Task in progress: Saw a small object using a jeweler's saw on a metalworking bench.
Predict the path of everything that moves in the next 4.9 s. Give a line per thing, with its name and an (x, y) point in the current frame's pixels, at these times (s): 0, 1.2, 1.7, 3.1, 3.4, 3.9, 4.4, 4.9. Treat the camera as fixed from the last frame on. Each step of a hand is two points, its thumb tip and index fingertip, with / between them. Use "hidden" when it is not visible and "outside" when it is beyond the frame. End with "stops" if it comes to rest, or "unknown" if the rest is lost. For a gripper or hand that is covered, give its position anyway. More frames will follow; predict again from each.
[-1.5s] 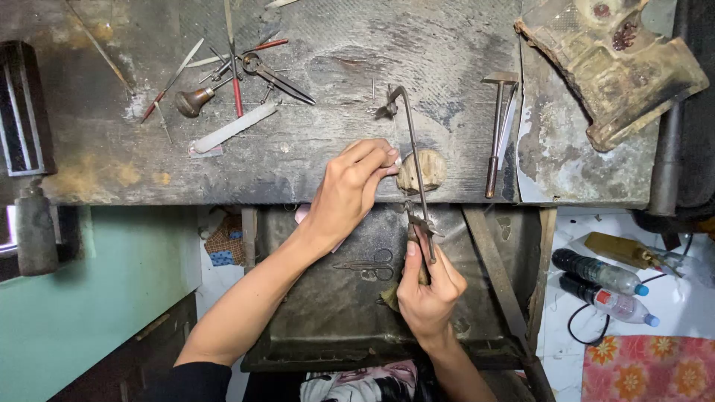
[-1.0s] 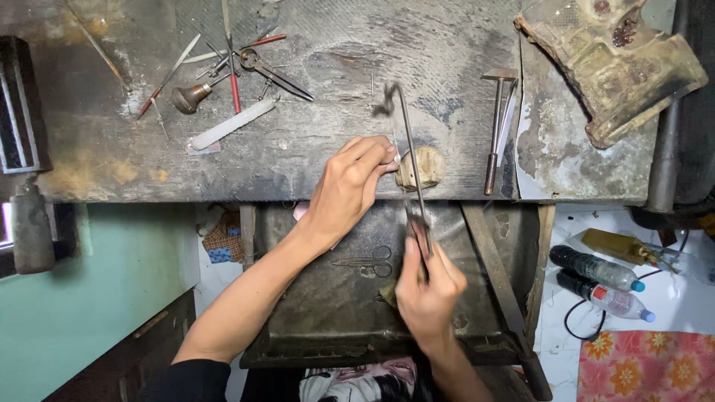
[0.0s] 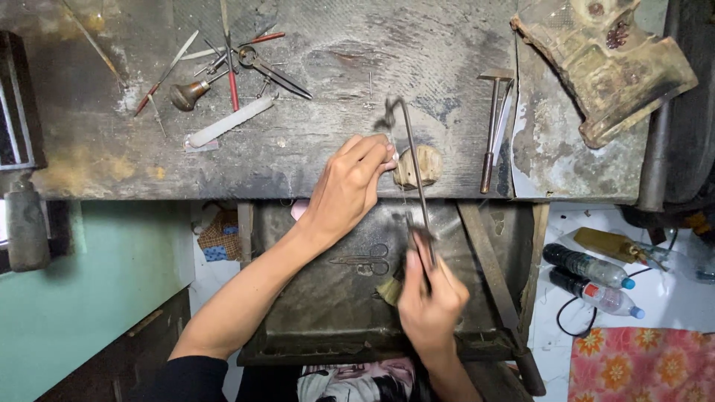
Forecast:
jeweler's saw: (419, 185) (413, 158) (402, 164) (419, 168) (410, 170) (409, 182) (403, 177) (404, 160)
right hand: (410, 256)/(416, 238) (412, 227)/(408, 207) (404, 236)/(408, 216) (417, 243)/(418, 227) (411, 240)/(413, 222) (409, 253)/(416, 233) (408, 248)/(412, 227) (407, 232)/(409, 212)

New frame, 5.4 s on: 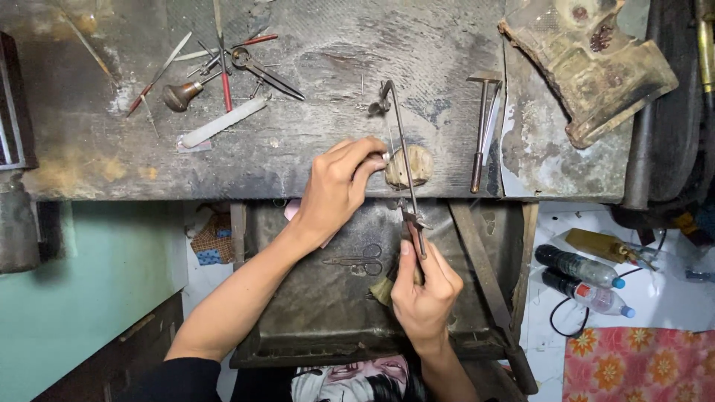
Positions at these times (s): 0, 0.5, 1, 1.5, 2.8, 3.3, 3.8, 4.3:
jeweler's saw: (408, 171) (403, 170) (401, 168) (408, 186) (408, 188) (403, 160) (408, 177) (418, 180)
right hand: (407, 246)/(410, 226) (402, 241)/(403, 221) (397, 240)/(396, 224) (399, 252)/(402, 236) (406, 258)/(408, 239) (399, 234)/(402, 218) (402, 245)/(402, 234) (410, 253)/(415, 234)

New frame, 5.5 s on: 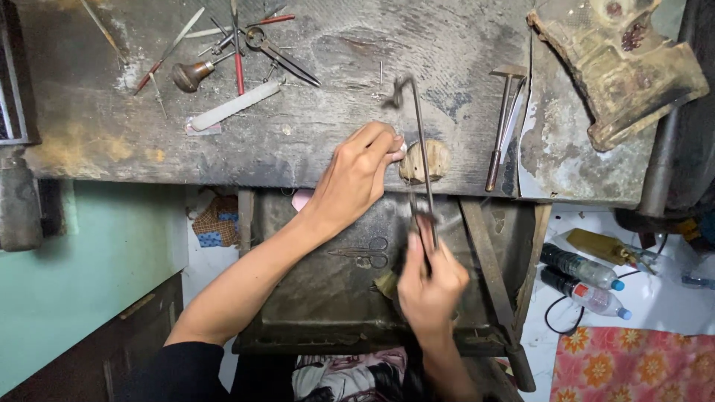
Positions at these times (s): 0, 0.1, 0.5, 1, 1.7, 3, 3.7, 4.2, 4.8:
jeweler's saw: (426, 170) (422, 152) (422, 177) (430, 174) (424, 171) (424, 155) (429, 170) (425, 165) (420, 159)
right hand: (413, 238)/(415, 232) (410, 228)/(415, 209) (409, 250)/(412, 232) (416, 248)/(423, 228) (415, 243)/(418, 223) (414, 230)/(419, 209) (420, 244)/(424, 222) (419, 238)/(424, 217) (410, 234)/(413, 215)

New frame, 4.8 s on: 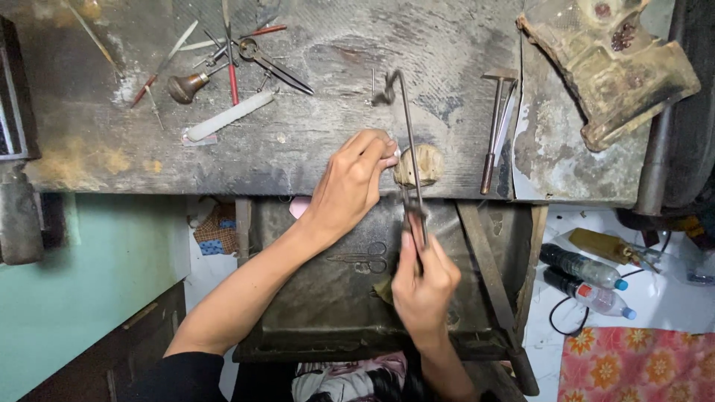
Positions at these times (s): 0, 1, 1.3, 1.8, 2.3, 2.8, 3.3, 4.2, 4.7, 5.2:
jeweler's saw: (414, 164) (430, 178) (423, 175) (418, 175) (420, 180) (414, 171) (418, 176) (418, 186) (415, 167) (420, 188)
right hand: (405, 238)/(409, 220) (417, 253)/(423, 232) (414, 249)/(418, 228) (412, 248)/(415, 227) (410, 249)/(413, 230) (406, 245)/(411, 226) (412, 248)/(415, 230) (417, 251)/(417, 233) (409, 239)/(410, 222) (408, 252)/(414, 234)

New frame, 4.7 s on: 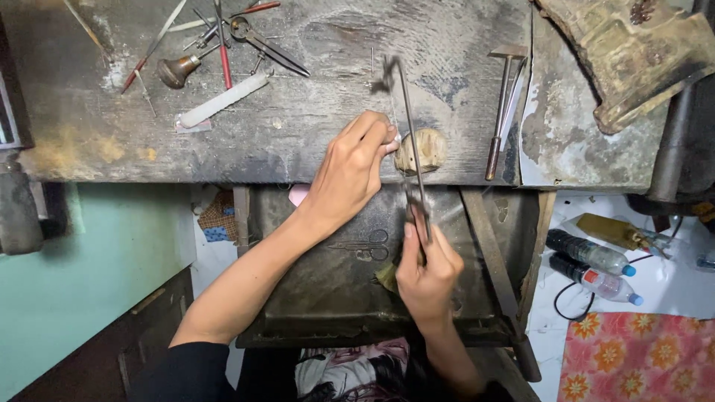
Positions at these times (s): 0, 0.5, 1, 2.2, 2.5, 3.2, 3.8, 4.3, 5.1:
jeweler's saw: (416, 154) (421, 176) (483, 193) (490, 202) (500, 199) (478, 200) (445, 193) (405, 199) (468, 191)
small silver ring: (398, 138) (397, 139) (399, 139) (376, 148) (370, 150) stops
white wax candle stick: (223, 100) (223, 100) (223, 100) (223, 100) (223, 100) (223, 100) (362, 213) (354, 210) (193, 120)
left hand: (385, 139)/(385, 145) (384, 141)/(384, 148) (396, 144)/(393, 145) (373, 158)/(382, 147) (406, 233)/(394, 226) (242, 124)/(226, 103) (351, 222)/(363, 196) (340, 218)/(357, 195) (365, 169)/(368, 134)
right hand: (409, 229)/(411, 211) (409, 243)/(415, 224) (437, 244)/(447, 230) (445, 252)/(458, 239) (445, 252)/(463, 239) (435, 257)/(447, 240) (408, 261)/(421, 247) (393, 268)/(404, 253) (421, 258)/(439, 244)

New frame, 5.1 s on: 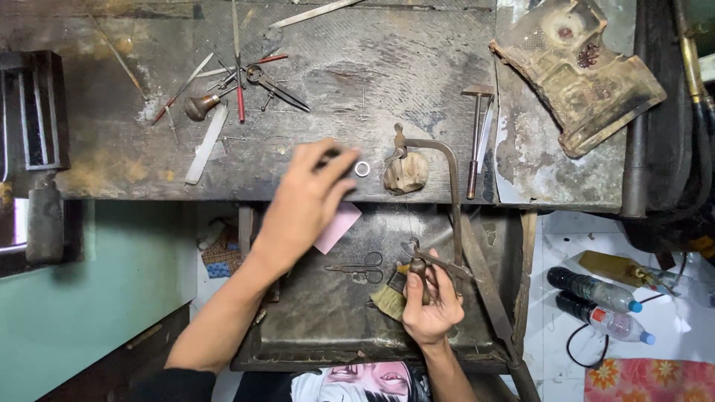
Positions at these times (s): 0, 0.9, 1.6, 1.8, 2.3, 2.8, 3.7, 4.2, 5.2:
jeweler's saw: (455, 210) (463, 189) (423, 181) (417, 179) (415, 175) (419, 185) (417, 187) (415, 206) (421, 187)
small silver ring: (362, 169) (388, 172) stops
left hand: (357, 184)/(360, 153) (393, 180)/(383, 177) (385, 177)/(387, 171) (386, 176)/(390, 160) (387, 177)/(384, 175) stops
right hand: (414, 275)/(431, 261) (411, 277)/(448, 240) (398, 255)/(413, 232) (394, 248)/(404, 225) (391, 243)/(399, 221) (388, 255)/(397, 231) (387, 252)/(396, 230) (384, 274)/(395, 251) (391, 254)/(400, 231)

